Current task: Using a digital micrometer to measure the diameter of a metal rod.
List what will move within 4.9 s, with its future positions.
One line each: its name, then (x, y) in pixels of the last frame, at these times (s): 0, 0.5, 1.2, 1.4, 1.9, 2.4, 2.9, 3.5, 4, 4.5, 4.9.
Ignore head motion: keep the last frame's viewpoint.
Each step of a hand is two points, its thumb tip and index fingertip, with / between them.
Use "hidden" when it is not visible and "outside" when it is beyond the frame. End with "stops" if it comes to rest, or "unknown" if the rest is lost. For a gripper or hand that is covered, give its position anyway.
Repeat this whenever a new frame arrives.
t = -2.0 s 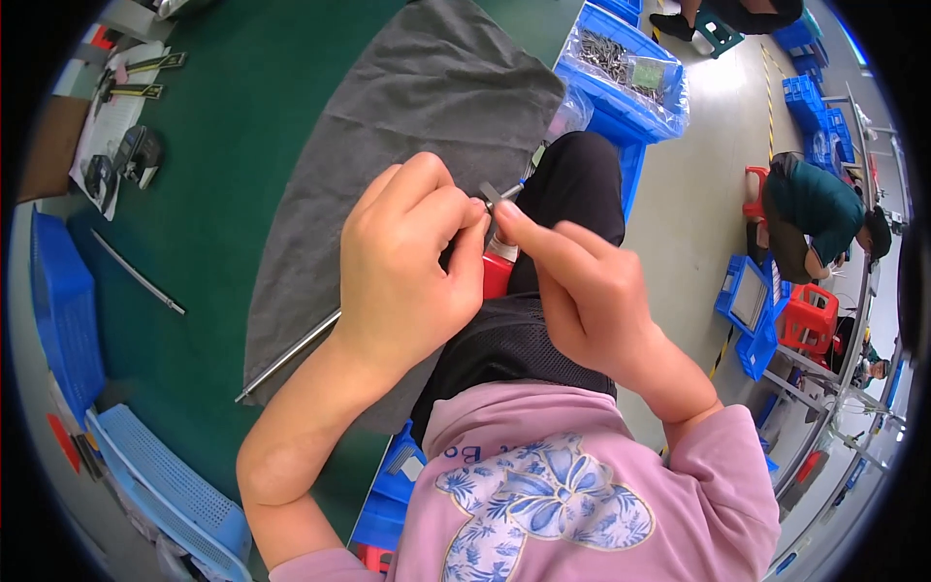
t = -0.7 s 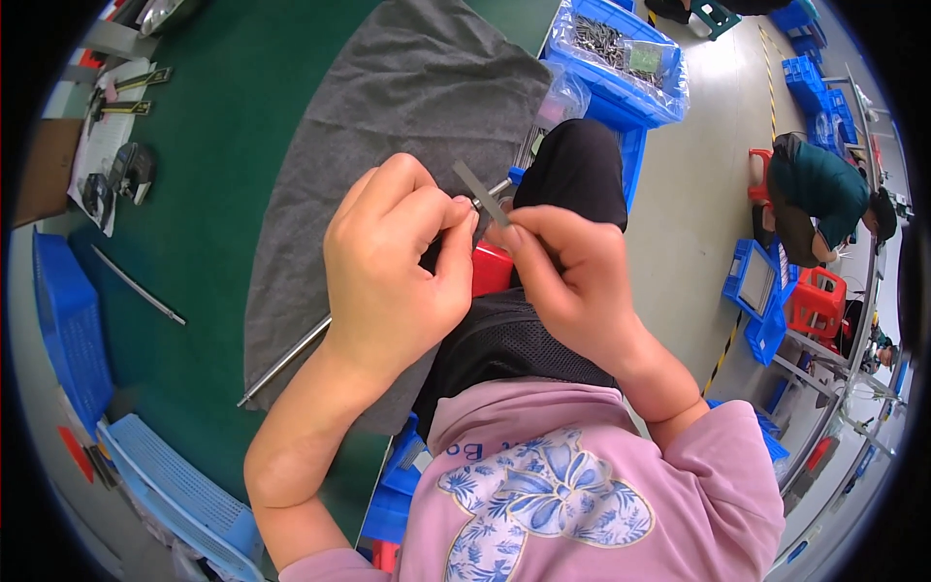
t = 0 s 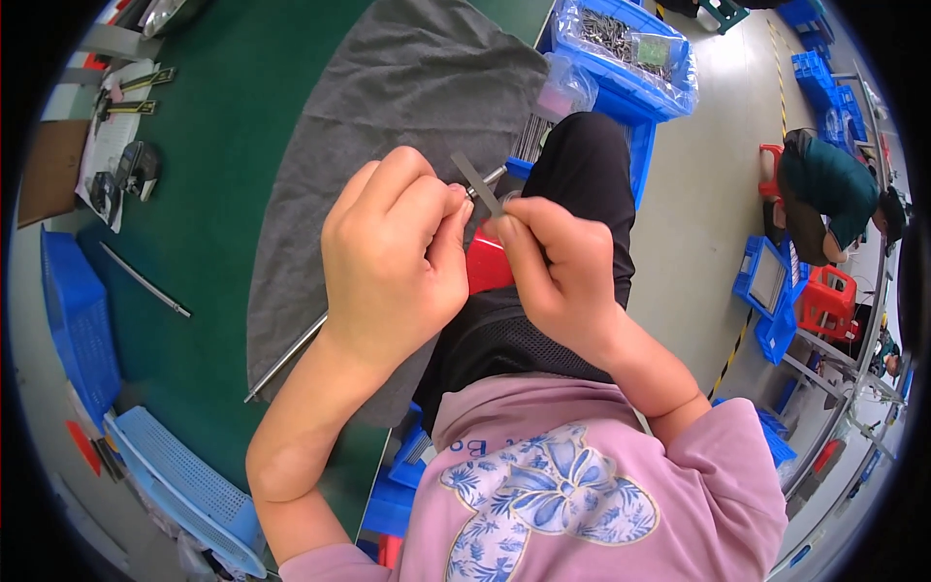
long shiny metal rod: (320, 322) (322, 321) (323, 320) (320, 324) (320, 323) (320, 325) (320, 327) (311, 331) stops
flat metal file: (487, 196) (481, 191) (498, 211) (502, 204) (491, 197) (477, 189) (482, 204) (439, 177) (440, 187) (439, 187) (458, 208)
right hand: (506, 230)/(508, 232) (497, 227)/(499, 225) (510, 242)/(508, 240) (514, 231)/(511, 229) (498, 226)/(497, 226) (491, 220)/(489, 218) (488, 230)/(492, 230) (467, 222)/(480, 226) (463, 225)/(470, 221) (462, 222)/(472, 227) (469, 230)/(475, 232)

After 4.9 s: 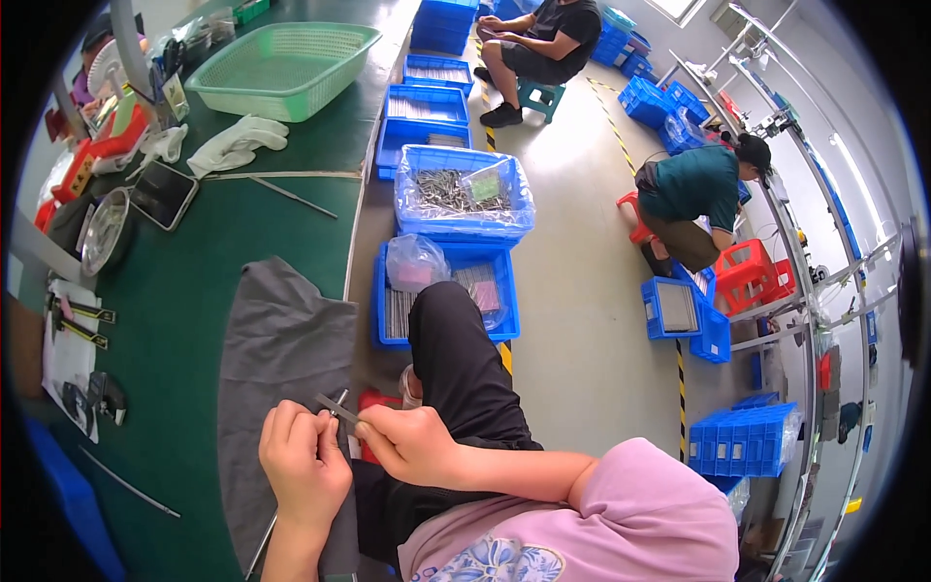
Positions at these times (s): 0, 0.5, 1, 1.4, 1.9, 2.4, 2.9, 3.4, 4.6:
long shiny metal rod: (272, 524) (273, 522) (273, 521) (277, 516) (274, 518) (272, 521) (272, 519) (268, 532) (267, 500)
flat metal file: (343, 413) (337, 405) (330, 390) (358, 401) (357, 401) (358, 405) (369, 288) (371, 321) (389, 343)
gray cloth: (284, 378) (284, 378) (284, 378) (284, 378) (284, 378) (284, 378) (278, 370) (250, 362) (264, 361)
right hand: (356, 427)/(362, 426) (353, 422)/(356, 419) (358, 414)/(368, 418) (366, 415)/(373, 418) (366, 416)/(370, 418) (375, 424)/(378, 424) (343, 296)/(346, 279) (332, 337)/(343, 347) (400, 366)/(400, 374)

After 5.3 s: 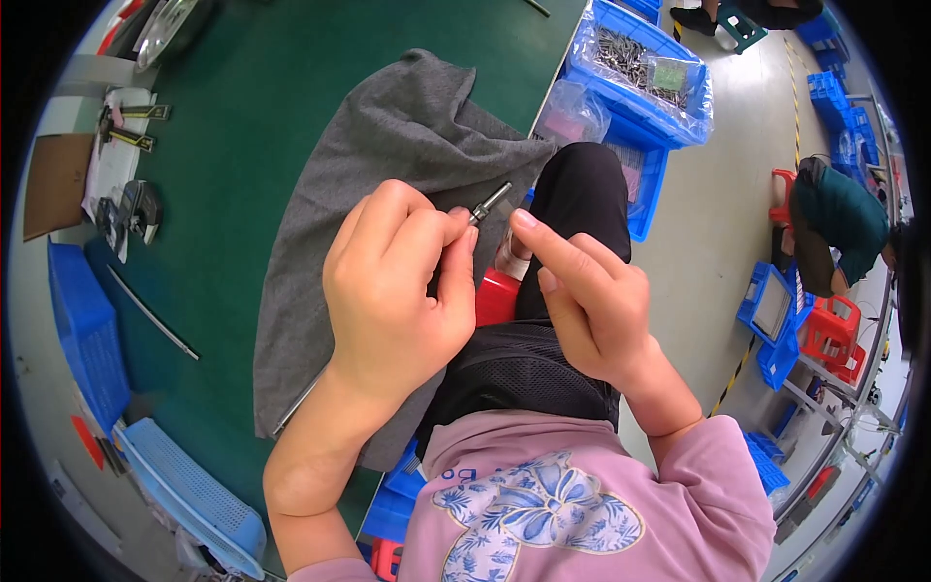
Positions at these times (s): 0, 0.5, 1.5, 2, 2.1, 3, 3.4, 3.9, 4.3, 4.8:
long shiny metal rod: (316, 383) (334, 363) (332, 366) (330, 368) (325, 371) (412, 300) (341, 379) (346, 374) stops
flat metal file: (525, 209) (500, 211) (495, 209) (522, 243) (533, 234) (534, 164) (521, 239) (510, 244) (498, 226) (493, 221)
left hand: (460, 232)/(453, 235) (468, 236)/(460, 235) (467, 235)/(459, 240) (465, 234)/(455, 243) (461, 234)/(453, 243) (461, 254)/(461, 246) (467, 253)/(464, 251) (476, 252)/(466, 261) stops
right hand: (557, 270)/(526, 216) (555, 272)/(510, 220) (561, 271)/(509, 215) (578, 291)/(533, 244) (579, 289)/(541, 243) (503, 197)/(509, 207) (535, 265)/(534, 259) (523, 274)/(521, 271) (512, 267)/(514, 264) (504, 261)/(512, 260)

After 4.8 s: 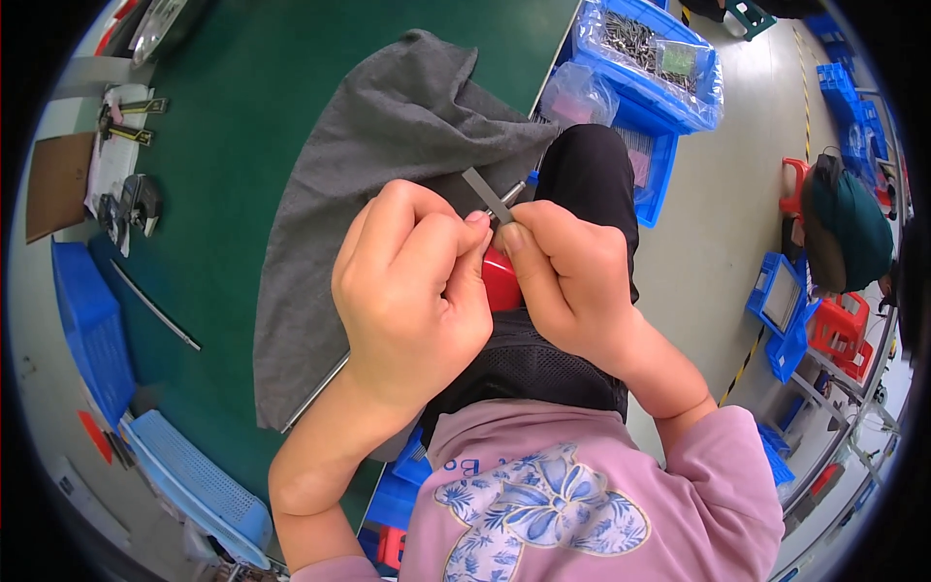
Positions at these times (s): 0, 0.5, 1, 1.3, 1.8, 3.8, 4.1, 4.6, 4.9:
long shiny metal rod: (343, 361) (343, 362) (344, 361) (345, 360) (343, 360) (351, 357) (354, 337) (402, 320) (370, 318)
flat metal file: (496, 205) (493, 206) (557, 237) (513, 231) (498, 210) (616, 200) (583, 183) (507, 152) (486, 132)
left hand: (477, 234)/(463, 245) (475, 234)/(465, 246) (473, 231)/(464, 243) (476, 232)/(464, 241) (475, 235)/(463, 244) (479, 221)/(468, 228) (478, 208)/(468, 213) (520, 209)/(488, 117) (488, 192)/(472, 143)
right hand: (508, 246)/(516, 245) (503, 245)/(511, 245) (548, 268)/(549, 264) (520, 265)/(523, 262) (507, 248)/(517, 249) (608, 228)/(609, 180) (568, 101)/(542, 26) (556, 179)/(528, 117) (559, 182)/(515, 137)

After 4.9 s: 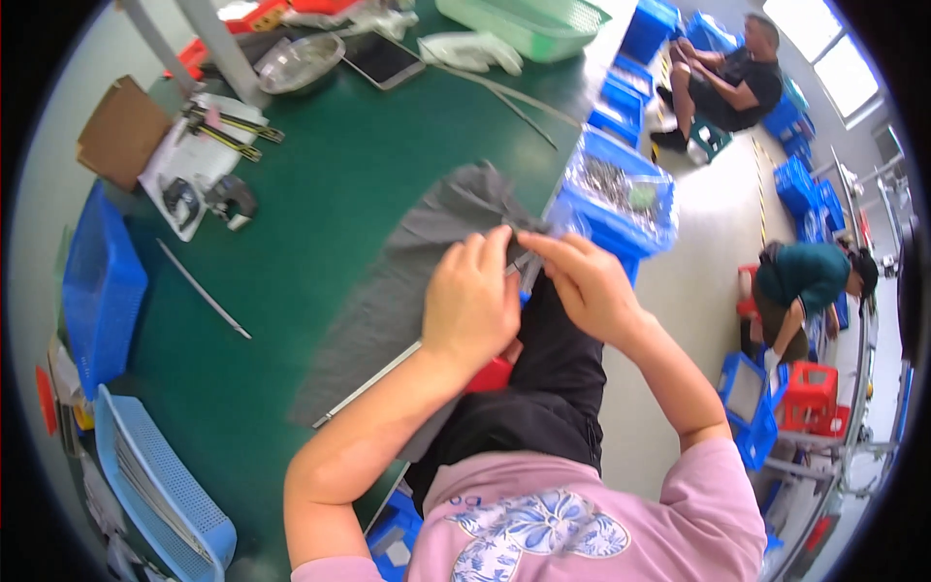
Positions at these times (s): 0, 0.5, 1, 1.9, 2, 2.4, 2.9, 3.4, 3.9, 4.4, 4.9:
flat metal file: (514, 233) (522, 273) (524, 277) (518, 272) (510, 265) (524, 278) (534, 274) (523, 278) (524, 282) stops
left hand: (508, 271)/(505, 238) (505, 289)/(502, 285) (506, 289)/(501, 290) stops
right hand: (552, 268)/(530, 237) (562, 318)/(537, 282) (562, 316)/(532, 285) (564, 314)/(531, 281) (560, 312)/(526, 279) (565, 317)/(533, 283) (577, 317)/(548, 283) (564, 321)/(532, 284) (558, 330)/(533, 290) (555, 333)/(532, 295) (549, 329)/(528, 293)

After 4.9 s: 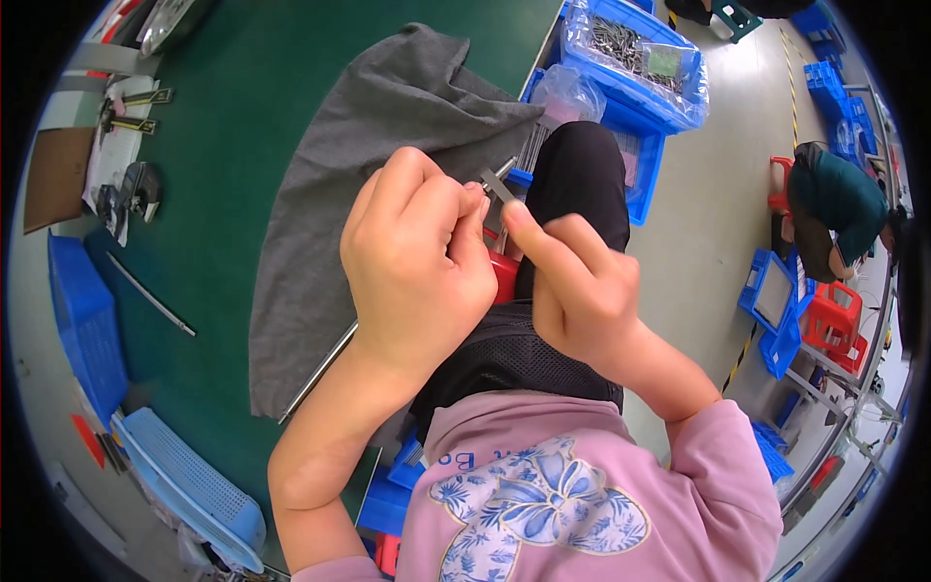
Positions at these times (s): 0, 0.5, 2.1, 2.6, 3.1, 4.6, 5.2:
long shiny metal rod: (351, 330) (346, 338) (487, 182) (346, 333) (323, 356) (303, 346) (259, 365)
flat metal file: (500, 189) (488, 178) (501, 186) (524, 86) (509, 34) (317, 92) (317, 92)
gray cloth: (364, 157) (364, 157) (364, 157) (354, 156) (339, 168) (295, 296) (295, 296)
left hand: (469, 204)/(459, 214) (469, 204)/(458, 214) (472, 202)/(456, 212) (467, 202)/(463, 199) (468, 191)/(462, 184) (348, 348)/(370, 282) (282, 332)/(316, 300)
right hand: (550, 247)/(512, 203) (541, 244)/(507, 200) (536, 240)/(512, 194) (511, 127)/(526, 114) (486, 78)/(503, 46) (371, 209)/(480, 262) (334, 249)/(415, 266)

